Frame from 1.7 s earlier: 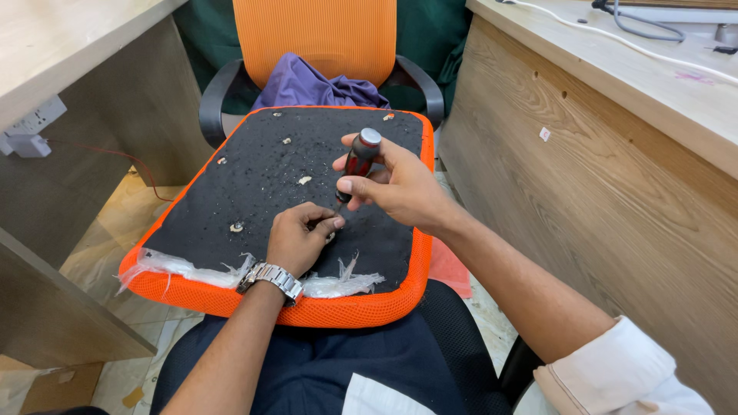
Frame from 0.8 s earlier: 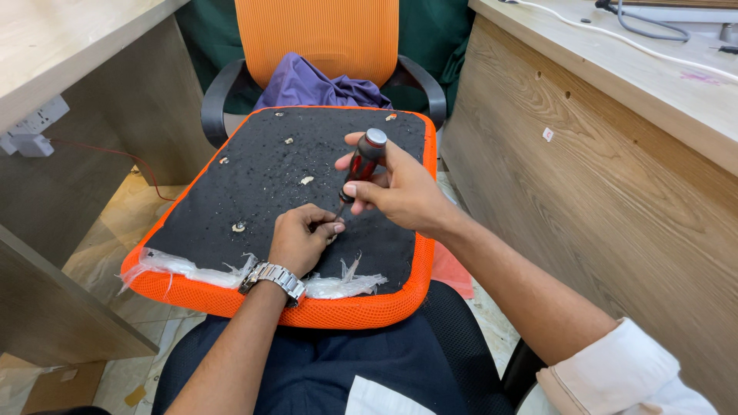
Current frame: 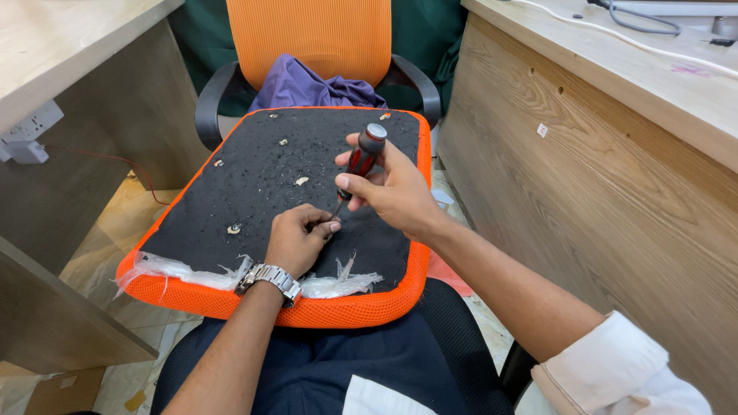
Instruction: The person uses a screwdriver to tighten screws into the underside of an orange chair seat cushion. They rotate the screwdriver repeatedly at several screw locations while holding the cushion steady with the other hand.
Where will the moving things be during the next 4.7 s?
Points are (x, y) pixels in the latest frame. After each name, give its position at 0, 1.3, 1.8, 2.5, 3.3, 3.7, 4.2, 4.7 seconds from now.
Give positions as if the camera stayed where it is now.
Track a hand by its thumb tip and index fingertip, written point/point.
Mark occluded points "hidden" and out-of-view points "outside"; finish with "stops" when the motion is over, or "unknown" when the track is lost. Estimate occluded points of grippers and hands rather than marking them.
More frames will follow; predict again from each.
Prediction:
red and black screwdriver: (360, 164) (353, 168) (350, 167) stops
right hand: (342, 178)/(350, 143) (331, 185)/(348, 161) (339, 185)/(348, 155) (345, 184)/(343, 145) (331, 194)/(339, 159) (329, 196)/(337, 170) stops

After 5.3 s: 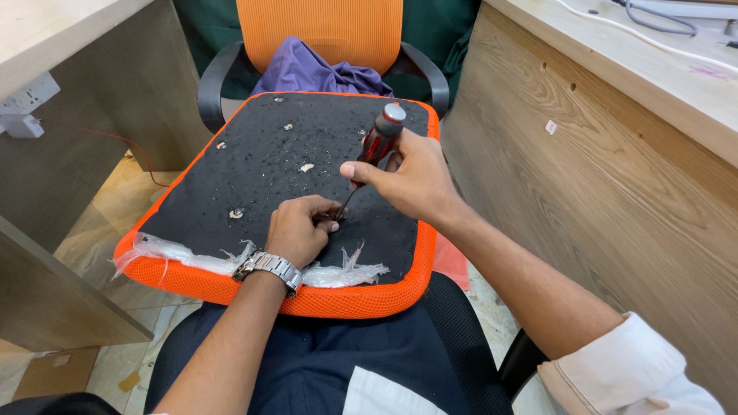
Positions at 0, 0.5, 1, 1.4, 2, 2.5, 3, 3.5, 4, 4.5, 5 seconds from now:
red and black screwdriver: (374, 150) (319, 211) (335, 251) (397, 227) (425, 231) (399, 248) (452, 226) (465, 193) (460, 159) (333, 147) (300, 148)
orange seat cushion with black underside: (294, 189) (298, 187) (308, 187) (317, 190) (322, 203) (310, 205) (315, 203) (322, 201) (327, 191) (323, 197) (315, 195)
left hand: (332, 226)/(339, 210) (294, 231)/(291, 217) (210, 230)/(186, 215) (241, 238)/(185, 202) (254, 270)/(187, 237) (359, 238)/(369, 222) (331, 236)/(349, 223) (253, 220)/(208, 198) (286, 226)/(275, 204) (301, 228)/(297, 210) (292, 220)/(301, 208)
right hand: (350, 173)/(374, 159) (307, 234)/(319, 209) (343, 307)/(334, 244) (418, 280)/(388, 212) (442, 271)/(427, 248) (407, 279)/(396, 268) (469, 251)/(462, 240) (449, 214)/(460, 209) (446, 175)/(459, 163) (307, 153)/(332, 111) (271, 164)/(290, 166)

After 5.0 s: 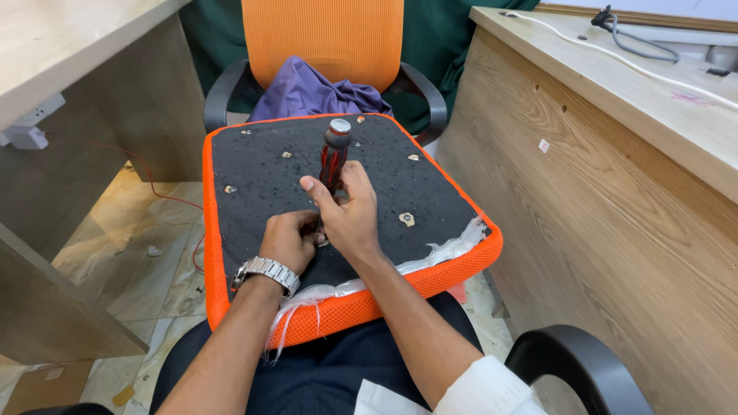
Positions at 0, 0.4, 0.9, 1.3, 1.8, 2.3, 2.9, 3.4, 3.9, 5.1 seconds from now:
red and black screwdriver: (332, 167) (330, 159) (340, 168) (336, 169) (336, 171) (343, 166) (344, 169) (353, 172) (358, 173) (350, 170)
left hand: (314, 234)/(323, 223) (327, 235)/(325, 230) (332, 241)/(331, 231) (327, 239)/(331, 225) (317, 233)/(331, 223) (333, 236)/(327, 228) (334, 240)/(320, 238) (333, 241)/(322, 240) (332, 242)/(324, 238) (323, 243)/(328, 234)
right hand: (305, 182)/(321, 184) (311, 176)/(323, 149) (318, 168)/(325, 154) (310, 156)/(321, 172) (308, 199)/(319, 171) (326, 191)/(331, 172) (327, 190)/(331, 165) (329, 193)/(333, 168) (336, 191)/(341, 165) (340, 190)/(345, 162)

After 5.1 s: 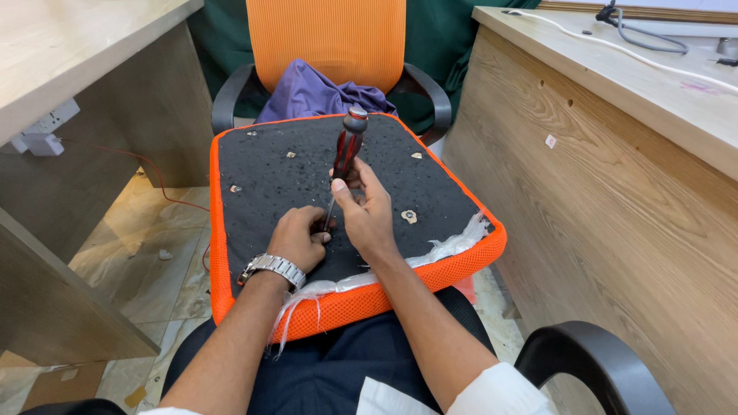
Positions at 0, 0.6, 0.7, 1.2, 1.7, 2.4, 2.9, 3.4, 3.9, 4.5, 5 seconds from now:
right hand: (334, 180)/(339, 153) (327, 180)/(335, 162) (328, 177)/(333, 158) (330, 178)/(333, 160) (333, 182)/(335, 158) (332, 179)/(333, 160) (330, 179)/(335, 166) (327, 179)/(339, 153) (327, 175)/(338, 171) (323, 177)/(336, 158) (320, 175)/(335, 153)

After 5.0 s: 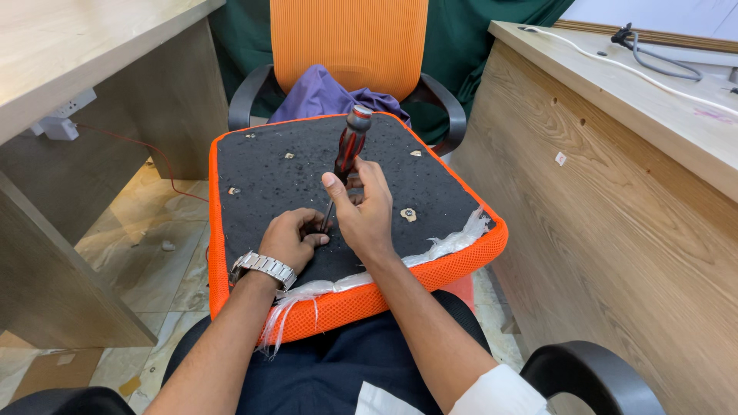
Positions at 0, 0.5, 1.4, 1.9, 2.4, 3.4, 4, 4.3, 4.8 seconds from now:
red and black screwdriver: (346, 158) (352, 163) (361, 165) (346, 154) (352, 162) (351, 163) (331, 160) (345, 163) (341, 164)
right hand: (325, 179)/(341, 157) (336, 181)/(346, 164) (337, 177)/(351, 170) (331, 176)/(338, 161) (326, 178)/(338, 155) (327, 179)/(339, 154) (331, 182)/(334, 157) (317, 192)/(331, 166) (318, 203)/(334, 177)

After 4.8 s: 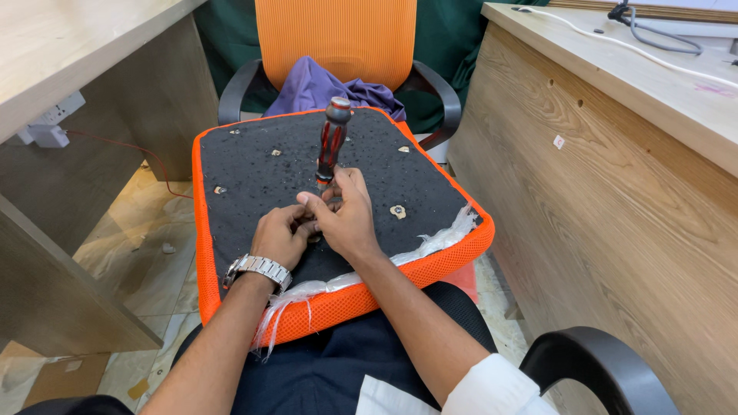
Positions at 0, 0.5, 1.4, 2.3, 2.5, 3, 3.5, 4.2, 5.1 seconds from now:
red and black screwdriver: (327, 157) (332, 153) (339, 154) (346, 159) (345, 158) (328, 153) (329, 149) (326, 152) (321, 150)
left hand: (317, 222)/(318, 214) (315, 223)/(316, 219) (319, 235)/(319, 223) (321, 241)/(313, 227) (314, 234)/(326, 216) (313, 227)/(319, 216) (315, 225)/(320, 213) (313, 225)/(319, 218) (319, 223)/(315, 216)
right hand: (305, 198)/(321, 170) (316, 199)/(316, 182) (328, 177)/(332, 154) (326, 168)/(335, 148) (315, 173)/(328, 151) (321, 174)/(315, 158) (328, 172)/(324, 158) (322, 175)/(311, 163) (316, 173)/(318, 147)

